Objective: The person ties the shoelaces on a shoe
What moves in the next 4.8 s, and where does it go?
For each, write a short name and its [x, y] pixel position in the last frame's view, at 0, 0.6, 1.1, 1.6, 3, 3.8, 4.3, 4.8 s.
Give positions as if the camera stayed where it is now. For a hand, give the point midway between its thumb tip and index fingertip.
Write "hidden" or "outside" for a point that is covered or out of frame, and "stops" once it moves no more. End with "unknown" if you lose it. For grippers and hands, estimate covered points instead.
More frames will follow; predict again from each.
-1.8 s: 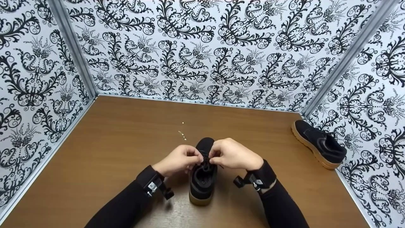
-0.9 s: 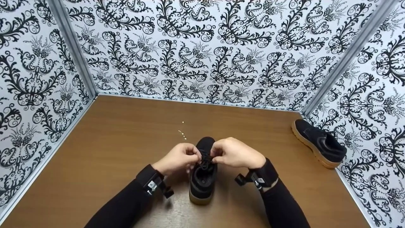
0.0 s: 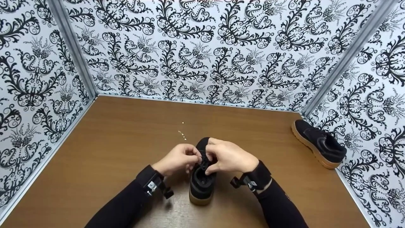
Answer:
right hand: [210, 169] [212, 162] [217, 159] [220, 159] [221, 164] [220, 161] [222, 161] [217, 158]

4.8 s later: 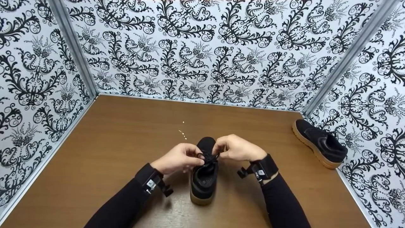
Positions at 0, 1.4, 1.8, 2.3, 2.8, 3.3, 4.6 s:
right hand: [218, 158] [217, 164] [221, 165] [226, 165] [223, 163] [227, 164] [230, 165]

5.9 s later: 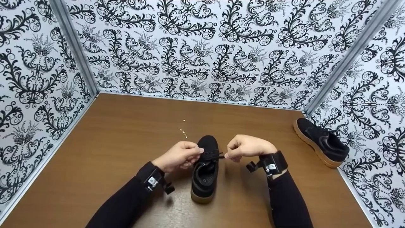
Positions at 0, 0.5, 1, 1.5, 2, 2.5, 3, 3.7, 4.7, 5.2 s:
right hand: [232, 161] [222, 161] [223, 162] [223, 161] [220, 156] [225, 159] [222, 159] [228, 162] stops

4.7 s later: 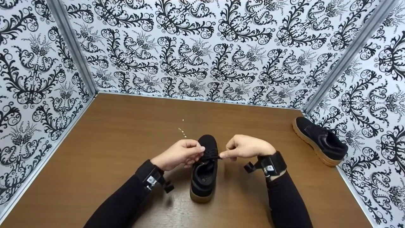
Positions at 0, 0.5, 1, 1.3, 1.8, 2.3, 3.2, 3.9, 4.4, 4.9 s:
left hand: [203, 155] [203, 157] [200, 159] [198, 159] [199, 158] [201, 154] [197, 168] [198, 172] stops
right hand: [228, 161] [228, 162] [233, 161] [234, 162] [233, 161] [230, 156] [227, 162] [219, 177] [214, 175] [216, 172]

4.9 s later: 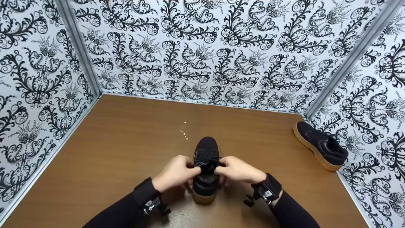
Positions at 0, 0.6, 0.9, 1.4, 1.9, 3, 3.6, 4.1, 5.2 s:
black sneaker with tan sole: [206, 171] [202, 136] [199, 122] [195, 117] [194, 115] stops
left hand: [197, 175] [196, 138] [193, 121] [190, 116] [189, 113] [184, 116] [197, 117] [232, 138] [272, 156]
right hand: [217, 174] [211, 140] [209, 125] [206, 118] [205, 116] [202, 118] [236, 117] [269, 122] [338, 138]

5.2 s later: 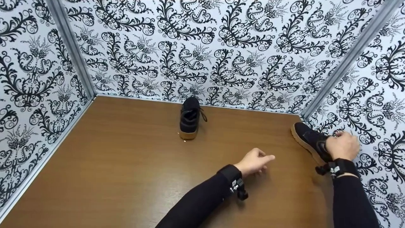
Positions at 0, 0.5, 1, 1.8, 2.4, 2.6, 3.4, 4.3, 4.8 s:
black sneaker with tan sole: [318, 146] hidden hidden [298, 143] [263, 148] [253, 149] [218, 162] [204, 177] [203, 182]
left hand: [271, 158] [272, 159] [274, 160] [272, 152] [256, 150] [247, 151] [211, 162] [196, 179] [194, 184]

